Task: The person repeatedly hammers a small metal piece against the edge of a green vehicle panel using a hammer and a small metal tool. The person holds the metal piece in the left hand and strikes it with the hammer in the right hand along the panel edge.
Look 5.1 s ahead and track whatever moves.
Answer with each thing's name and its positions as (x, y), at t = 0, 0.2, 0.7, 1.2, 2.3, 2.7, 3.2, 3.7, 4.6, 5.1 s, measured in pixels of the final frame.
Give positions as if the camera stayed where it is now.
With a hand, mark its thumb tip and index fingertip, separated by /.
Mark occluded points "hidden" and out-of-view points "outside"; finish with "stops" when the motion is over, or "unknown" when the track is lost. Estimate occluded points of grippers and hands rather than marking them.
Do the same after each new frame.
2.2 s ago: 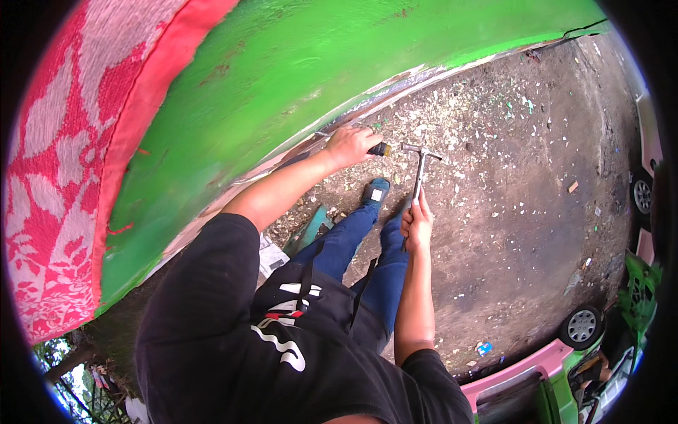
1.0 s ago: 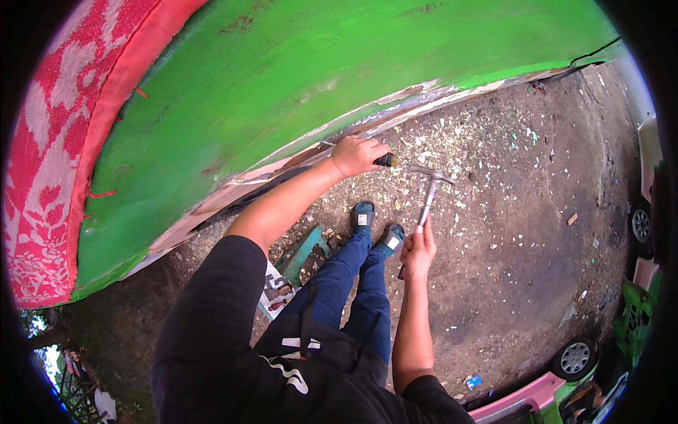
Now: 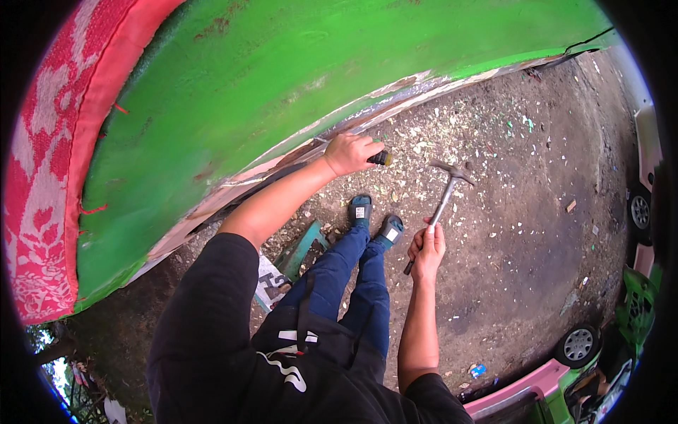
metal hammer: (445, 197) (411, 193) (449, 195) (445, 203) (428, 193) (412, 192) (432, 194) (408, 196) (430, 197) (421, 199)
right hand: (429, 225)/(422, 221) (409, 225)/(405, 218) (432, 220)/(424, 212) (420, 225)/(409, 221) (423, 219)/(412, 219) (410, 218)/(400, 220) (425, 218)/(413, 221) (408, 221)/(397, 224) (424, 220)/(412, 223) (418, 223)/(406, 226)

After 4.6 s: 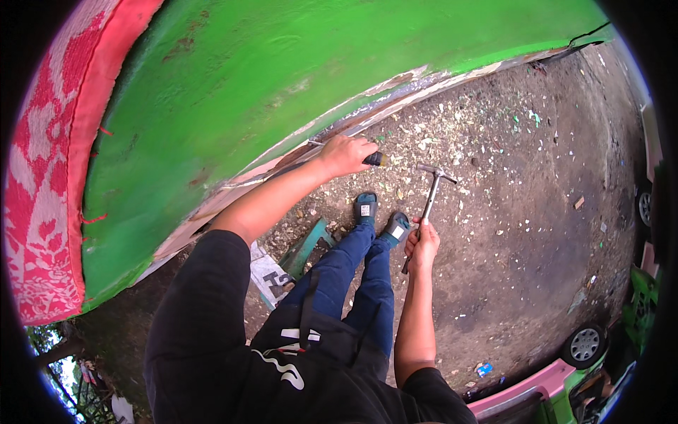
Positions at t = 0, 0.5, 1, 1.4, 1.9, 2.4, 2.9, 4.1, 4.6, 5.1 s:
metal hammer: (432, 195) (423, 198) (438, 190) (411, 184) (434, 186) (434, 187) (444, 182) (406, 190) (424, 193) (420, 189)
left hand: (368, 167)/(372, 151) (370, 165)/(375, 148) (369, 163)/(374, 146) (368, 162)/(372, 146) (370, 160)/(370, 143) (370, 156)/(369, 142) (371, 166)/(377, 147) (360, 171)/(368, 156) (358, 168)/(362, 155) (356, 170)/(359, 159)
right hand: (426, 219)/(413, 222) (419, 222)/(407, 225) (415, 211)/(404, 210) (413, 209)/(402, 209) (416, 204)/(407, 203) (423, 203)/(411, 201) (436, 204)/(424, 200) (402, 217)/(404, 206) (406, 213)/(407, 203) (404, 211)/(403, 200)

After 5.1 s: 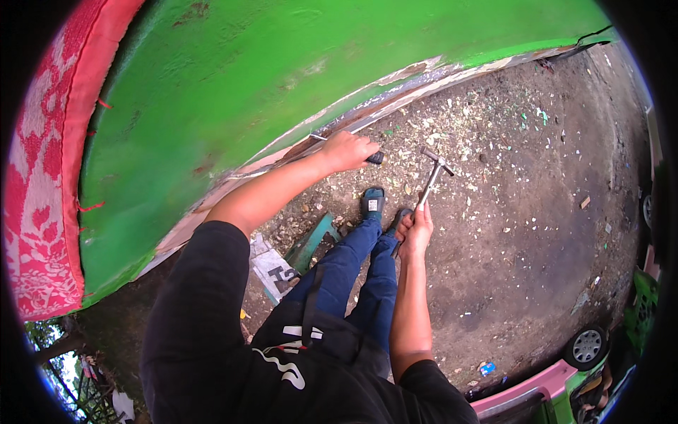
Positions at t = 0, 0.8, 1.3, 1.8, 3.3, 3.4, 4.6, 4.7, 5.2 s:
metal hammer: (430, 183) (437, 184) (435, 183) (412, 178) (425, 185) (423, 186) (422, 192) (412, 188) (410, 184)
left hand: (366, 163)/(369, 151) (368, 158)/(372, 143) (370, 152)/(370, 138) (365, 157)/(368, 142) (365, 170)/(376, 152) (364, 170)/(376, 152) (365, 162)/(373, 145) stops
right hand: (414, 205)/(413, 195) (419, 203)/(416, 195) (422, 201)/(422, 192) (409, 202)/(407, 194) (419, 213)/(420, 201) (417, 214)/(418, 202) (404, 218)/(409, 205) (405, 217)/(410, 205) (406, 211)/(410, 200)

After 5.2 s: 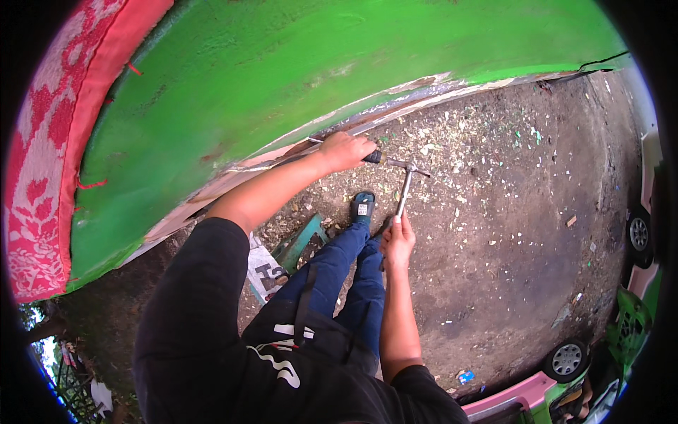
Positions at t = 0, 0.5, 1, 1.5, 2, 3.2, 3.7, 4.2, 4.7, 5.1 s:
metal hammer: (405, 191) (399, 189) (406, 196) (404, 195) (415, 199) (405, 199) (422, 196) (408, 192) (422, 196) (420, 201)
chisel with black and yellow handle: (370, 156) (366, 156) (366, 155) (366, 156) (366, 166) (363, 159) (359, 154) (356, 160) (357, 162) (364, 160)
left hand: (363, 163)/(371, 148) (358, 165)/(362, 152) (360, 163)/(364, 151) (360, 165)/(364, 151) (360, 174)/(369, 159) (357, 166)/(360, 153) (352, 163)/(355, 149) (351, 168)/(357, 153) (351, 172)/(355, 156) (358, 167)/(361, 154)
right hand: (400, 217)/(404, 206) (395, 214)/(395, 207) (397, 218)/(398, 208) (396, 221)/(398, 210) (408, 225)/(409, 214) (398, 217)/(397, 207) (404, 213)/(403, 204) (397, 214)/(396, 205) (414, 222)/(415, 210) (413, 225)/(414, 215)

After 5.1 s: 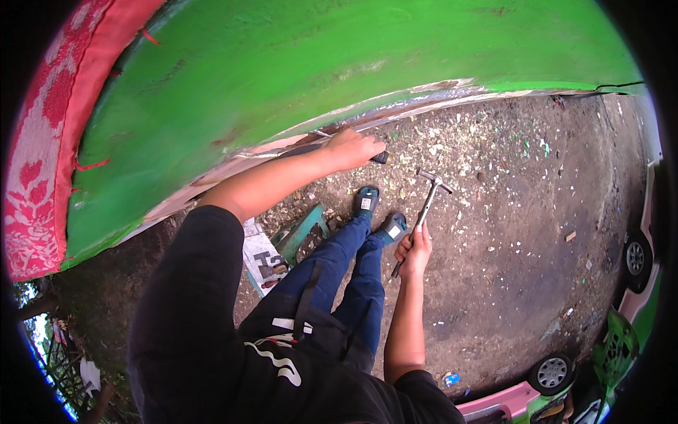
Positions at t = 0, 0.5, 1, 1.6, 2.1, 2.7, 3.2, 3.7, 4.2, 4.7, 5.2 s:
metal hammer: (428, 202) (426, 199) (419, 191) (413, 189) (453, 224) (503, 257) (530, 216) (513, 125) (464, 114) (383, 91) (329, 121)
chisel with black and yellow handle: (376, 156) (372, 152) (368, 148) (365, 158) (367, 165) (345, 177) (314, 168) (308, 173) (262, 208) (240, 187) (247, 184)
left hand: (369, 163)/(374, 149) (361, 152)/(369, 145) (357, 150)/(362, 142) (354, 161)/(365, 152) (361, 175)/(374, 153) (342, 186)/(354, 166) (319, 177)/(317, 154) (320, 172)/(304, 156) (270, 202)/(250, 201) (246, 183)/(235, 182) (250, 181)/(244, 178)
right hand: (419, 226)/(420, 215) (417, 225)/(417, 215) (404, 207)/(399, 203) (406, 217)/(407, 204) (446, 254)/(448, 237) (480, 290)/(477, 301) (509, 256)/(502, 269) (520, 179)/(517, 173) (498, 153)/(496, 146) (433, 124)/(442, 125) (369, 165)/(387, 156)

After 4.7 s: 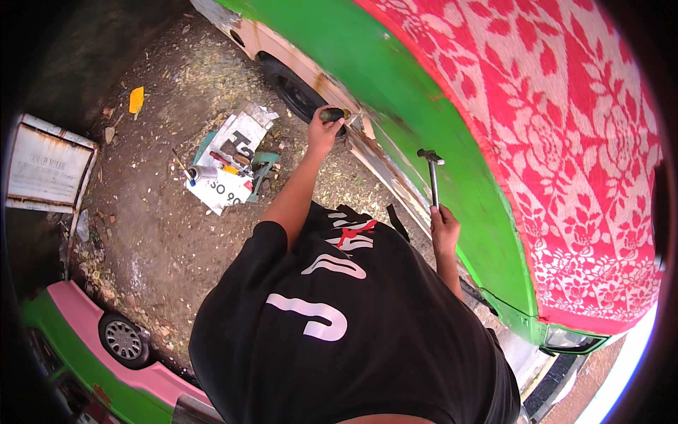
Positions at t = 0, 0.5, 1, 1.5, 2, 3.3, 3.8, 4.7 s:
metal hammer: (433, 182) (416, 167) (410, 150) (382, 128) (330, 112) (394, 130) (330, 126) (342, 119)
left hand: (342, 120)/(334, 109) (340, 120)/(333, 111) (347, 117)/(338, 108) (352, 115)/(348, 107) (354, 114)/(349, 109) (351, 128)/(344, 117) (356, 122)/(347, 110) (353, 117)/(346, 109)
right hand: (433, 208)/(431, 211) (412, 193)/(414, 198) (408, 178)/(411, 176) (390, 154)/(393, 139) (366, 141)/(347, 118) (400, 162)/(406, 141) (362, 161)/(352, 138) (364, 152)/(355, 129)

